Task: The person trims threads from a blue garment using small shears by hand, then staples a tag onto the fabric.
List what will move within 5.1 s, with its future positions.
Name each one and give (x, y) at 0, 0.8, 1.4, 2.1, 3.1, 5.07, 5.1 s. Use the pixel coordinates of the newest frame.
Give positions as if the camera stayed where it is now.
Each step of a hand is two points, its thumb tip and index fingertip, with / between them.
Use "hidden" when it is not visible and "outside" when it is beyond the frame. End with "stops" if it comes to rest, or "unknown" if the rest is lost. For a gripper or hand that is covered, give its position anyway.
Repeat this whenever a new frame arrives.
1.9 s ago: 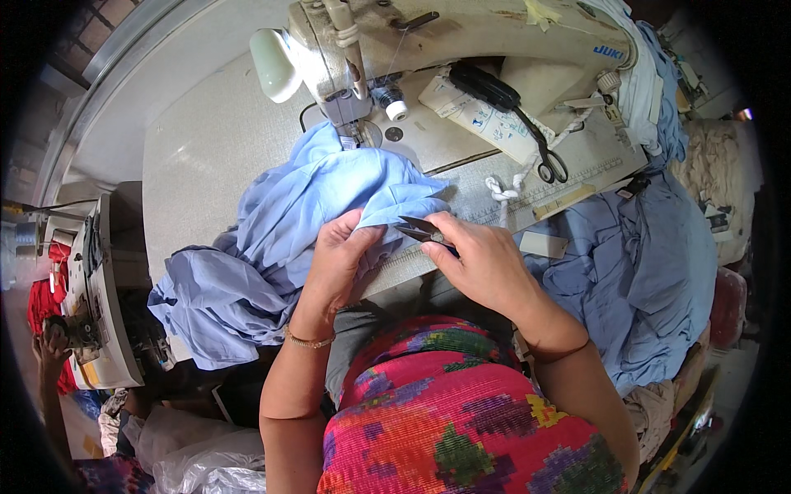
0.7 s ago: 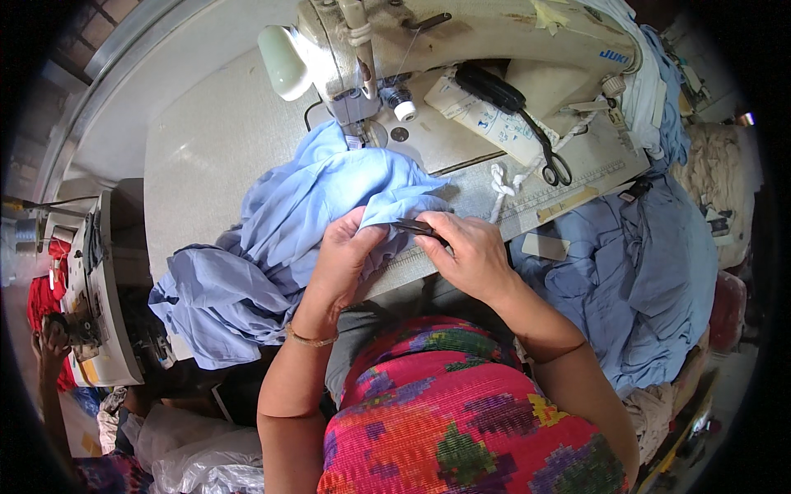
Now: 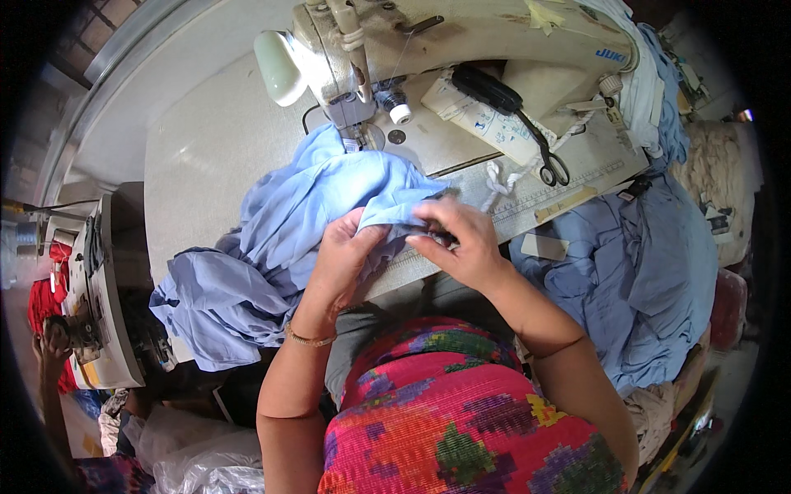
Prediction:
small thread snips with blue handle: (439, 232) (438, 190) (436, 231) (436, 232) (430, 231) (461, 164) (461, 164)
right hand: (412, 241)/(415, 210) (428, 205)/(425, 165) (435, 243)/(434, 217) (437, 243)/(436, 217) (421, 242)/(422, 217) (407, 239)/(404, 223) (406, 238)/(403, 220)

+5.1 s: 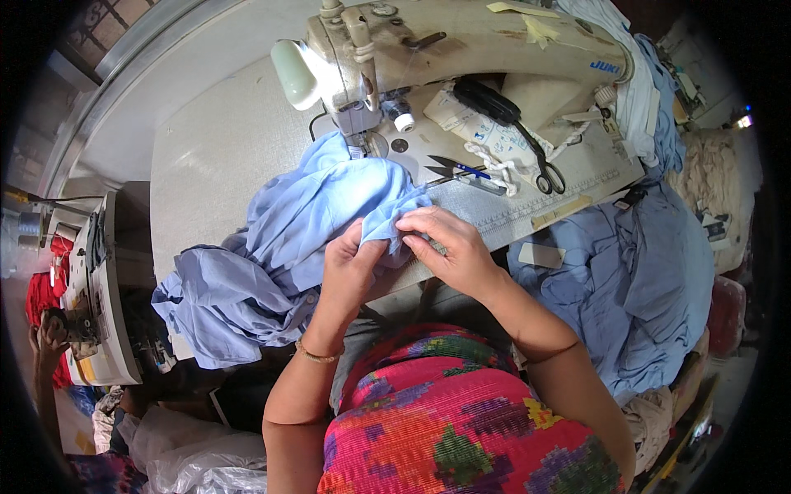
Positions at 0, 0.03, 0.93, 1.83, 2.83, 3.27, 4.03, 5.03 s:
left hand: (385, 234)/(395, 234) (386, 234)/(395, 234) (385, 233)/(391, 240) (382, 230)/(390, 232) (384, 234)/(393, 235) (378, 231)/(391, 227) (402, 283)/(412, 251) (394, 233)/(396, 242)
right hand: (408, 243)/(405, 228) (407, 242)/(404, 225) (413, 245)/(418, 238) (401, 249)/(395, 230) (410, 246)/(407, 236) (400, 261)/(399, 258) (416, 244)/(397, 222) (412, 232)/(413, 191)

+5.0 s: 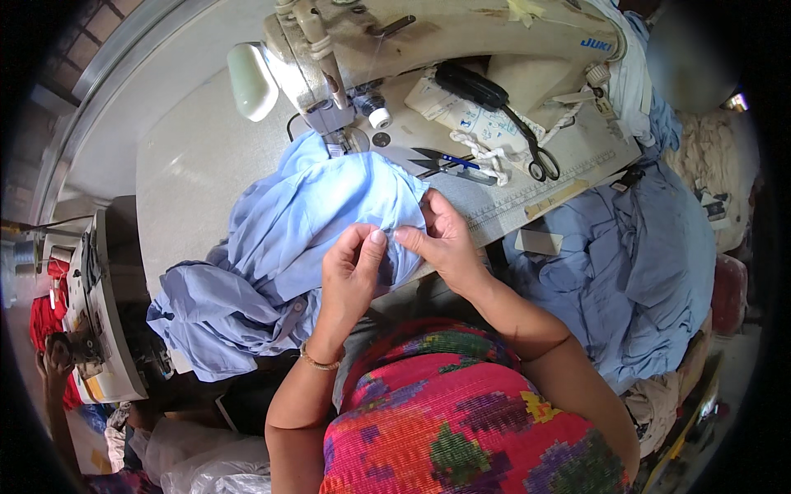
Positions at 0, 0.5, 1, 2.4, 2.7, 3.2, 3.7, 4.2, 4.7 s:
left hand: (380, 233)/(383, 242) (390, 244)/(390, 240) (384, 256)/(392, 236) (385, 245)/(377, 240) (368, 257)/(370, 252) (392, 287)/(396, 278) (422, 295)/(390, 248) (365, 237)/(377, 230) (371, 236)/(379, 224)
right hand: (399, 231)/(398, 187) (401, 234)/(402, 197) (404, 231)/(402, 197) (401, 234)/(395, 207) (405, 223)/(402, 198) (394, 239)/(388, 209) (403, 230)/(395, 197) (406, 227)/(387, 187) (391, 245)/(381, 205)

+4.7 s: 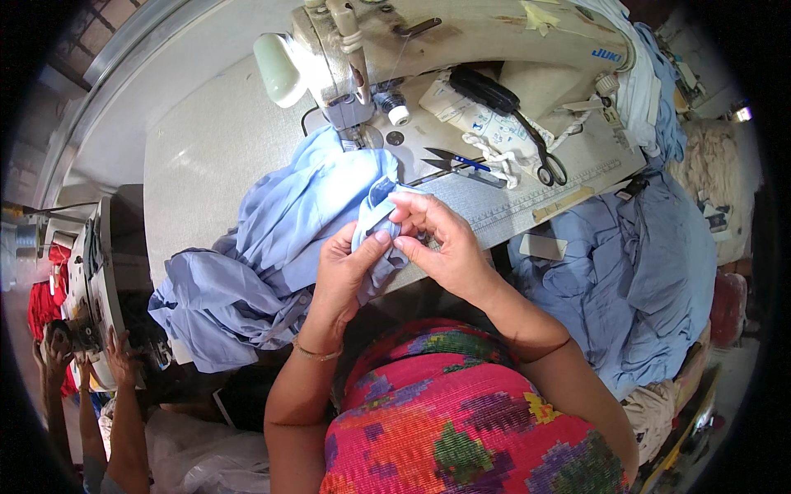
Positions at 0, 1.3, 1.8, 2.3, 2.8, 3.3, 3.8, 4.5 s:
left hand: (381, 232)/(389, 221) (385, 231)/(392, 239) (378, 229)/(388, 231) (379, 230)/(394, 228) (383, 236)/(393, 232) (382, 234)/(396, 231) (387, 247)/(394, 245) (387, 252)/(395, 241)
right hand: (401, 242)/(392, 202) (414, 267)/(409, 261) (434, 217)/(429, 209) (404, 248)/(407, 240) (396, 247)/(399, 238) (406, 250)/(409, 240) (406, 249)/(407, 240) (402, 250)/(401, 249)

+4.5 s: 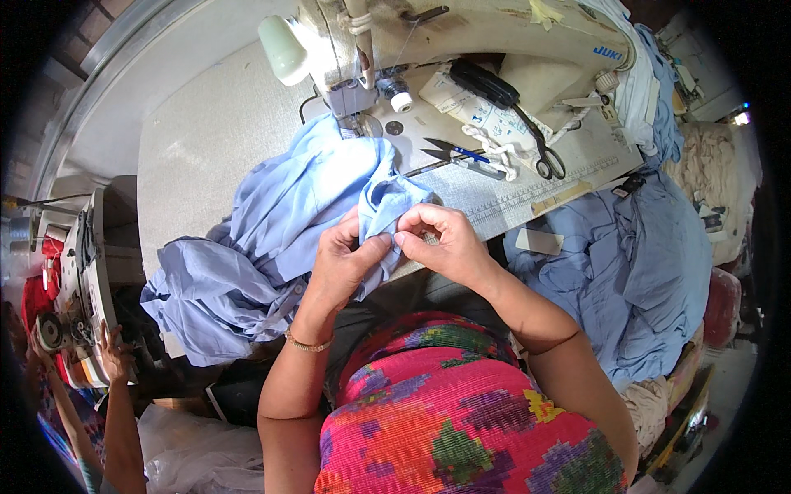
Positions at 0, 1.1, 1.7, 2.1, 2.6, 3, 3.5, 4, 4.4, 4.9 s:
right hand: (401, 240)/(400, 239) (404, 240)/(411, 236) (402, 236)/(403, 233) (403, 239)/(411, 234) (403, 236)/(403, 231) (402, 237)/(405, 232) (412, 230)/(414, 226) (401, 238)/(406, 233) (412, 226)/(416, 220) (400, 245)/(401, 230)

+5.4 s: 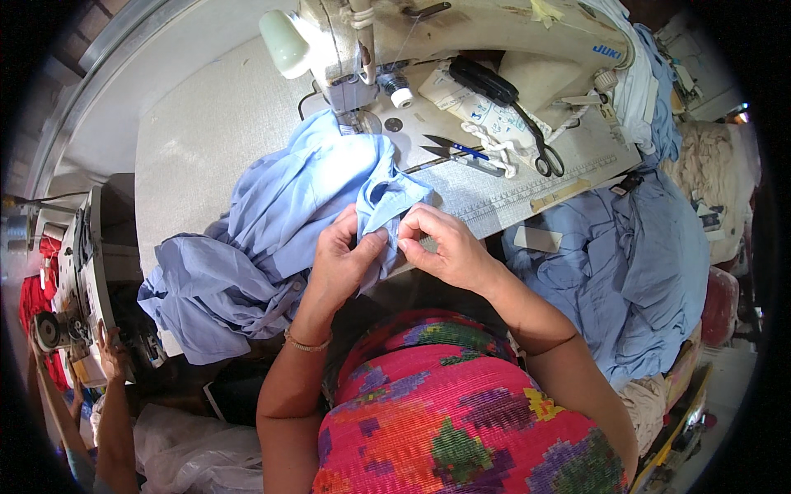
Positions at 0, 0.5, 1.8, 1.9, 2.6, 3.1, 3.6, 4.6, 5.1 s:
right hand: (403, 246)/(409, 239) (407, 244)/(413, 238) (400, 235)/(402, 231) (400, 233)/(404, 229) (403, 235)/(405, 231) (402, 243)/(406, 235) (409, 234)/(407, 226) (414, 223)/(414, 223) (408, 232)/(409, 229)

